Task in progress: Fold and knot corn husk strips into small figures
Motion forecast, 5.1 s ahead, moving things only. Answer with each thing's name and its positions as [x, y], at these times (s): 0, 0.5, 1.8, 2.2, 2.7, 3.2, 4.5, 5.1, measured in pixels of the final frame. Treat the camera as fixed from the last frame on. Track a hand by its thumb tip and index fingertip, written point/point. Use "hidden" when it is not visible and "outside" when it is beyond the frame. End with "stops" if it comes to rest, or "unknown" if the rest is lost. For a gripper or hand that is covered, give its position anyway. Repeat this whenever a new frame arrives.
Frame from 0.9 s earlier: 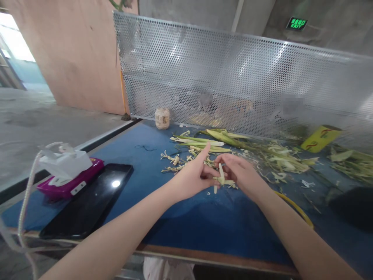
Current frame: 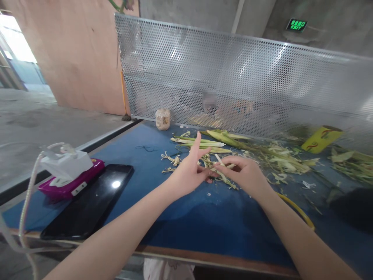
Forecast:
left hand: [214, 171]/[199, 131] [227, 181]/[200, 154] [221, 170]/[201, 142] [222, 166]/[209, 143] [222, 171]/[215, 144] [223, 176]/[207, 138] [217, 168]/[193, 141] [220, 182]/[201, 153]
right hand: [217, 165]/[216, 169] [219, 160]/[217, 162] [220, 159]/[205, 161] [219, 162]/[207, 156] [229, 155]/[217, 159] [214, 171]/[207, 162] [213, 167]/[215, 164] [214, 168]/[210, 169]

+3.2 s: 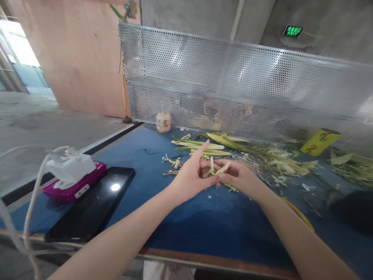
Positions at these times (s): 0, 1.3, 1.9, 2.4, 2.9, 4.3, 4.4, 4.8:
left hand: [223, 178]/[208, 141] [217, 170]/[194, 144] [221, 184]/[201, 155] [218, 171]/[206, 147] [216, 169]/[205, 143] [220, 175]/[208, 144] [217, 172]/[207, 145] [216, 167]/[207, 152]
right hand: [215, 174]/[208, 164] [214, 170]/[216, 167] [215, 170]/[210, 172] [218, 166]/[210, 175] [219, 165]/[211, 159] [219, 167]/[216, 168] [221, 163]/[218, 165] [221, 160]/[218, 162]

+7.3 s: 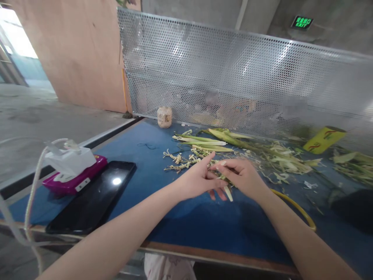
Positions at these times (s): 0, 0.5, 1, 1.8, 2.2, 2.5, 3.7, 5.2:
pale green corn husk strip: [224, 184] [223, 185] [228, 173] [222, 159] [221, 159] [214, 162] [214, 162] [218, 162]
left hand: [226, 184]/[212, 153] [227, 186]/[213, 154] [225, 179]/[210, 152] [214, 162]/[208, 129] [221, 167]/[193, 131] [225, 175]/[197, 143] [220, 168]/[216, 146] [219, 172]/[215, 153]
right hand: [218, 167]/[211, 174] [216, 168]/[210, 177] [226, 158]/[216, 160] [222, 160]/[224, 164] [223, 158]/[224, 162] [216, 168]/[217, 165] [220, 164]/[216, 157] [225, 160]/[223, 163]

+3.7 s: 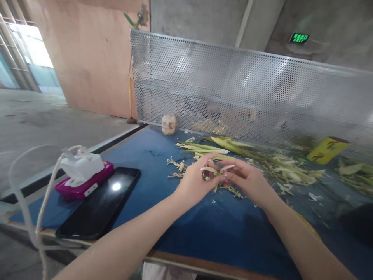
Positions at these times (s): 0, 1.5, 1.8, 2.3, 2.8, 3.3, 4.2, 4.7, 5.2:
left hand: [224, 177]/[219, 155] [222, 181]/[218, 162] [225, 183]/[217, 165] [225, 173]/[215, 161] [230, 176]/[222, 161] [227, 180]/[222, 162] [219, 166]/[212, 156] [222, 173]/[209, 153] [221, 176]/[204, 147]
right hand: [223, 173]/[219, 166] [228, 169]/[226, 172] [224, 172]/[223, 173] [224, 171]/[221, 174] [226, 171]/[228, 176] [226, 171]/[228, 177] [228, 167]/[230, 173] [229, 167]/[232, 174] [222, 172]/[223, 169]

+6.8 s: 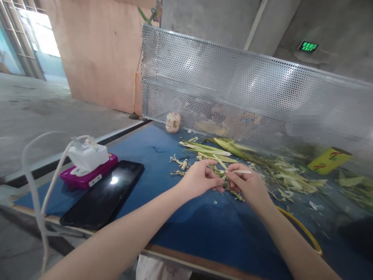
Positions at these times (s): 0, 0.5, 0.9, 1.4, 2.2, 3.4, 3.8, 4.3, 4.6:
pale green corn husk strip: [226, 171] [221, 173] [222, 174] [220, 180] [218, 167] [221, 168] [221, 171] [221, 171] [223, 168]
left hand: [226, 183]/[220, 165] [228, 172]/[222, 160] [228, 176]/[224, 159] [227, 184]/[222, 165] [220, 171]/[215, 153] [222, 170]/[213, 149] [223, 170]/[213, 150] [222, 172]/[212, 155] [223, 175]/[214, 151]
right hand: [225, 172]/[228, 174] [228, 171]/[223, 162] [230, 170]/[227, 165] [232, 173]/[228, 170] [227, 173]/[226, 174] [226, 171]/[229, 173] [226, 170]/[228, 173] [228, 179]/[222, 178] [226, 173]/[228, 175]

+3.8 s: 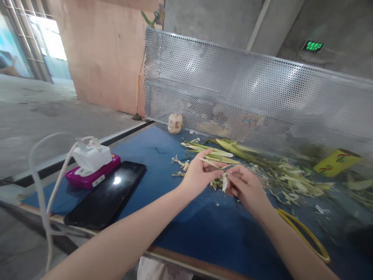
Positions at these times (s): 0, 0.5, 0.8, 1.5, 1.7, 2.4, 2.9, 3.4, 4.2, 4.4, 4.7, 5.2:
pale green corn husk strip: [223, 173] [222, 172] [225, 169] [226, 171] [227, 169] [224, 170] [233, 167] [232, 174] [227, 176] [228, 177] [225, 176] [223, 176]
left hand: [225, 172]/[214, 151] [224, 173]/[213, 156] [225, 176]/[215, 152] [224, 174]/[205, 148] [226, 174]/[208, 149] [225, 175]/[211, 154] [234, 180]/[223, 155] [231, 176]/[226, 158] [227, 174]/[225, 160] [228, 174]/[226, 161] [226, 174]/[225, 161] [223, 173]/[226, 163]
right hand: [228, 172]/[230, 175] [230, 180]/[224, 179] [228, 174]/[230, 177] [229, 173]/[232, 176] [229, 171]/[232, 176] [230, 178]/[226, 179] [230, 175]/[232, 164] [239, 176]/[231, 174] [231, 180]/[225, 173] [232, 176]/[225, 174] [230, 176]/[225, 176] [230, 178]/[226, 178]

